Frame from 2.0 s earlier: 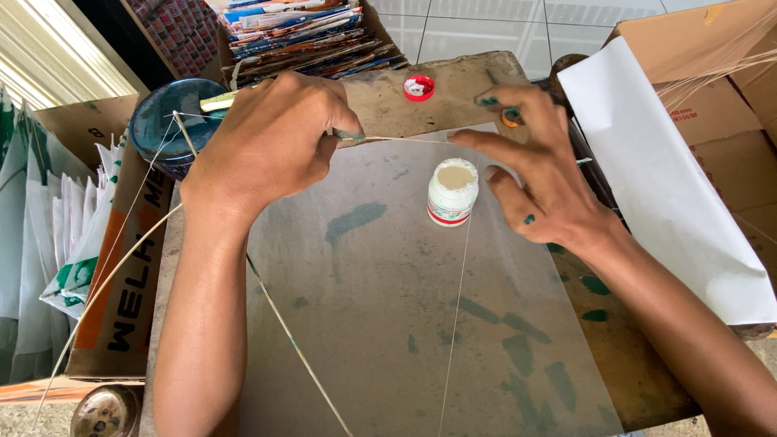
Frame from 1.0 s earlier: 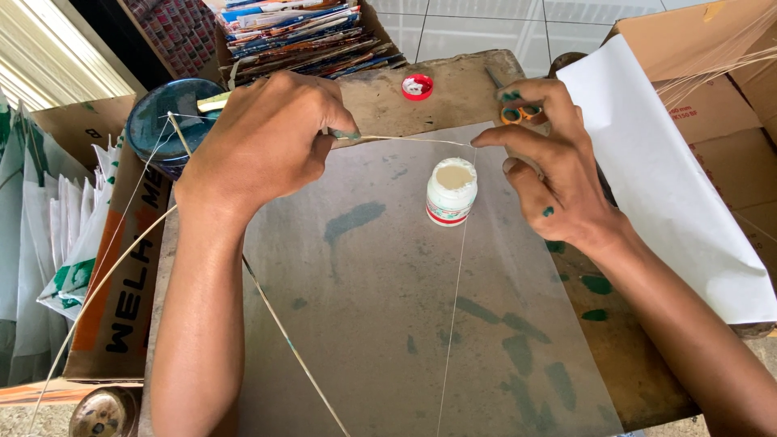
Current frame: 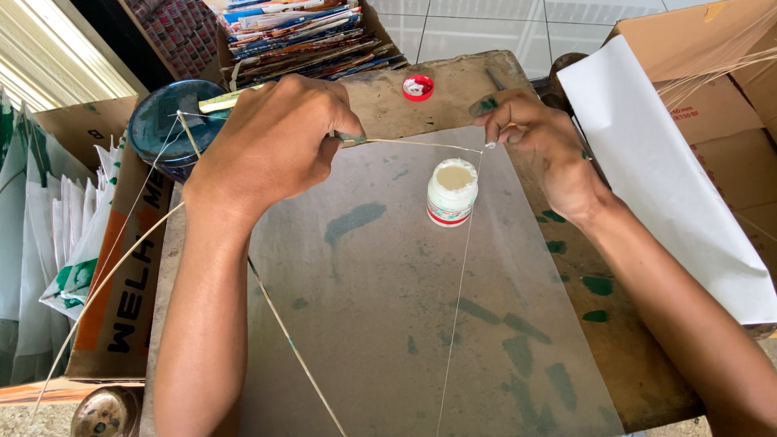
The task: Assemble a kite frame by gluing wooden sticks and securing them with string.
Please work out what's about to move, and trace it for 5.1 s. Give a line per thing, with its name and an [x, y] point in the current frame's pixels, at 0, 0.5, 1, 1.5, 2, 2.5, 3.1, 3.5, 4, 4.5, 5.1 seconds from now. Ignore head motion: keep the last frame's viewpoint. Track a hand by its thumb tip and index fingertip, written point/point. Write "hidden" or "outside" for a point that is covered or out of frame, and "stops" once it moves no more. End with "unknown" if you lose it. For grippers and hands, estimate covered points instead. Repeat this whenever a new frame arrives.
bamboo and string kite frame: [254, 267] [253, 268] [255, 271] [274, 275] [349, 255] [361, 257] [388, 241] [401, 223] [406, 231] [441, 245] [477, 250]
left hand: [317, 136]/[344, 143] [318, 137]/[345, 147] [322, 137]/[350, 141] [355, 136]/[378, 141] [423, 146]/[465, 120] [424, 141]/[473, 131] [419, 95]/[413, 80] [336, 139]/[324, 170] [324, 105]/[343, 128] [404, 123]/[394, 159] [404, 123]/[378, 120]
right hand: [518, 138]/[493, 146] [509, 143]/[485, 155] [517, 156]/[481, 152] [482, 154]/[489, 95] [465, 169]/[486, 90] [485, 164]/[495, 86] [508, 153]/[532, 72] [540, 151]/[571, 77] [443, 131]/[446, 36] [312, 129]/[268, 67] [403, 108]/[370, 39]

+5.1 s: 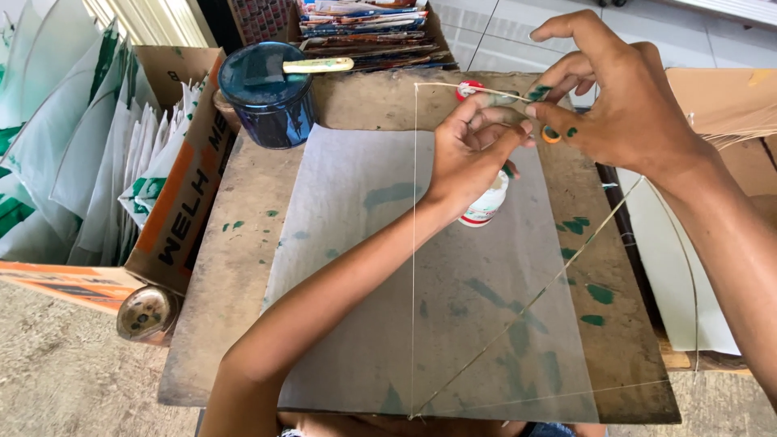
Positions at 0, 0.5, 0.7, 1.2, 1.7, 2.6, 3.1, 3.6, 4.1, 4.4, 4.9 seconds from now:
bamboo and string kite frame: [577, 255] [600, 250] [596, 253] [595, 263] [578, 269] [579, 265] [577, 263] [580, 266] [580, 262] [575, 262] [586, 255]
white glue jar with red-striped label: [484, 200] [484, 200] [484, 200] [484, 200] [484, 200] [491, 192] [489, 190] [492, 191] [500, 189] stops
left hand: [529, 126]/[501, 119] [470, 128]/[459, 85] [469, 121]/[454, 87] [490, 103]/[482, 102] [485, 107]/[470, 118] [482, 111]/[474, 110] [482, 111]/[474, 108] [482, 113]/[475, 110] [484, 111]/[475, 106] [484, 107]/[468, 115] [483, 112]/[468, 122]
right hand: [538, 111]/[533, 43] [559, 95]/[580, 10] [551, 93]/[577, 18] [547, 112]/[557, 45] [510, 217]/[510, 175] [485, 211]/[499, 183] [482, 216]/[498, 188] [487, 218]/[498, 191] [499, 214]/[499, 184] [530, 165]/[531, 120] [495, 129]/[494, 93]

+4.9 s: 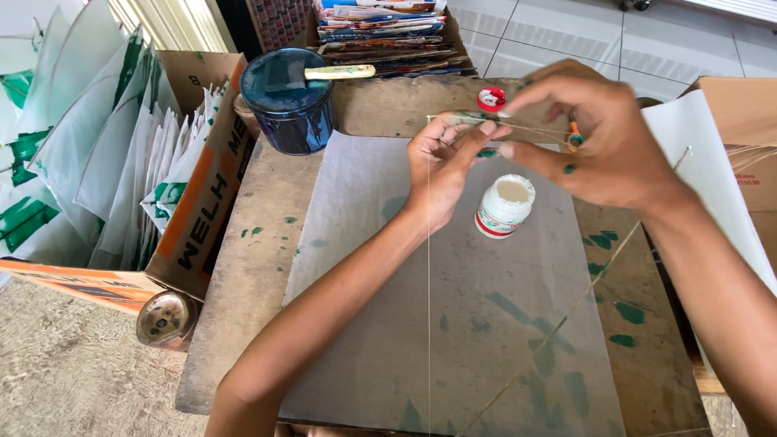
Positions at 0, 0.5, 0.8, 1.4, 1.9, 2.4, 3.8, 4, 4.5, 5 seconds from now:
bamboo and string kite frame: [597, 279] [602, 278] [607, 282] [633, 272] [622, 281] [610, 278] [597, 268] [601, 269] stops
left hand: [490, 128]/[475, 138] [485, 129]/[480, 120] [488, 129]/[486, 125] [426, 95]/[469, 117] [432, 91]/[466, 114] [410, 101]/[476, 115] [399, 104]/[498, 103] [397, 108]/[497, 104] [397, 106]/[495, 104] [396, 106]/[510, 102]
right hand: [502, 148]/[501, 111] [490, 126]/[467, 90] [510, 124]/[490, 78] [516, 124]/[487, 90] [518, 124]/[477, 92] [511, 126]/[480, 84] [455, 217]/[451, 137] [462, 197]/[447, 122] [460, 201]/[445, 124] [462, 200]/[429, 132]

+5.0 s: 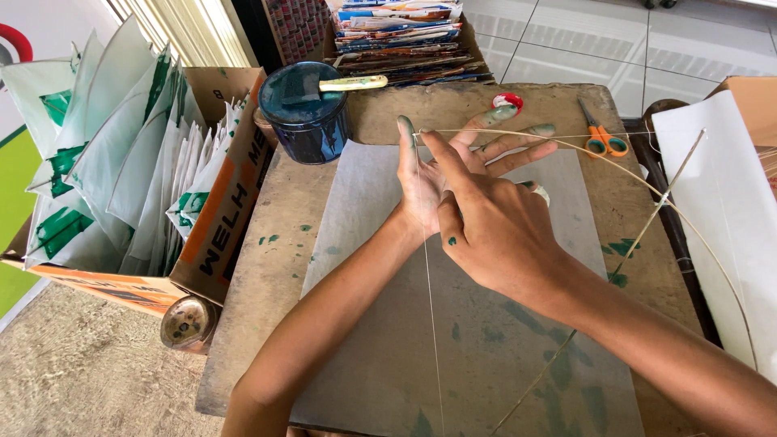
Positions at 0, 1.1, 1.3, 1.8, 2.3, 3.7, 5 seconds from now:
bamboo and string kite frame: [611, 279] [606, 276] [607, 277] [605, 275] [603, 275] [598, 265] [579, 256]
left hand: [398, 115]/[511, 109] [390, 116]/[487, 108] [399, 123]/[503, 106] [381, 129]/[494, 111] [380, 134]/[509, 117] [377, 133]/[478, 119] [326, 110]/[455, 51]
right hand: [463, 207]/[430, 140] [449, 203]/[421, 136] [446, 208]/[411, 139] [454, 204]/[427, 138] [466, 191]/[442, 139] [496, 188]/[494, 109] [694, 174]/[769, 114]

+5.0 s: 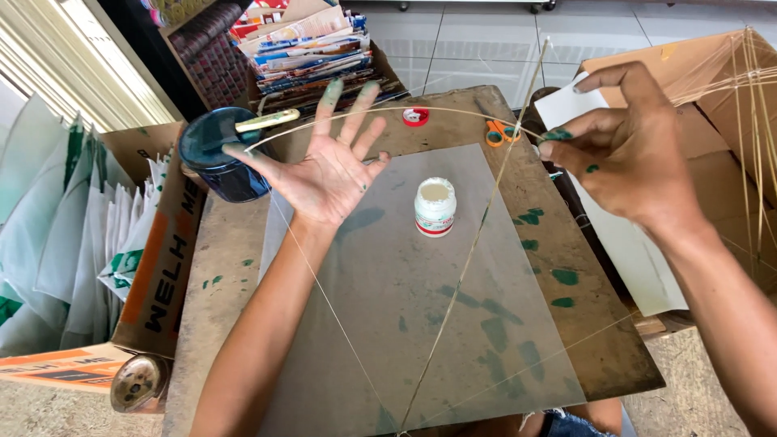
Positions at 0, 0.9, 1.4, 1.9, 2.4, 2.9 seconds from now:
bamboo and string kite frame: [476, 237] [293, 208] [313, 192] [326, 202] [347, 210] [360, 212]
white glue jar with red-striped label: [435, 208] [435, 208] [435, 208] [435, 208] [423, 159] [442, 112]
left hand: [231, 154]/[334, 85] [241, 55]/[238, 41] [255, 65]/[250, 62] [270, 56]/[248, 30] [292, 59]/[293, 61] [326, 83]/[326, 92]
right hand: [543, 150]/[576, 94] [331, 58]/[347, 45] [481, 177]/[499, 151] [429, 245]/[480, 171] [409, 179]/[454, 126] [427, 124]/[473, 84]

